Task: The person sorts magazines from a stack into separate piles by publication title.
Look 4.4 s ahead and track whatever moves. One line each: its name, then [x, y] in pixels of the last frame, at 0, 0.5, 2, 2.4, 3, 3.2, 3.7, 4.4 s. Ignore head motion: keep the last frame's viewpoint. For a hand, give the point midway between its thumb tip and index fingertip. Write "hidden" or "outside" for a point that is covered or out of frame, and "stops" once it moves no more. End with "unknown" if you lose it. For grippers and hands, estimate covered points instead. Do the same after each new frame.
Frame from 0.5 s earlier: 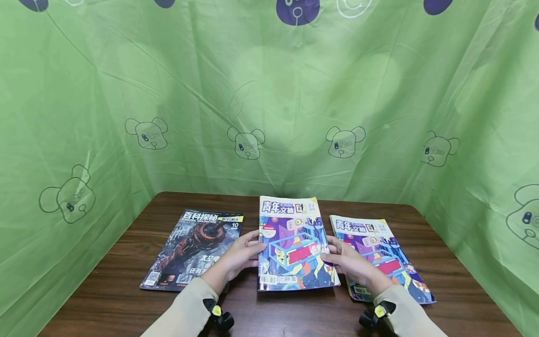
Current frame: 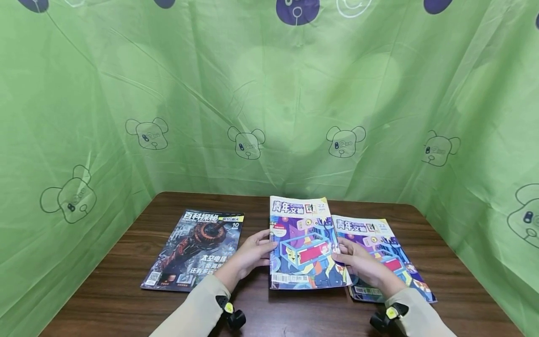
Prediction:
colorful purple illustrated magazine: [307, 243] [323, 245] [380, 254] [381, 256] stops
left hand: [274, 238] [292, 239] [344, 261] stops
right hand: [333, 247] [352, 250] unknown

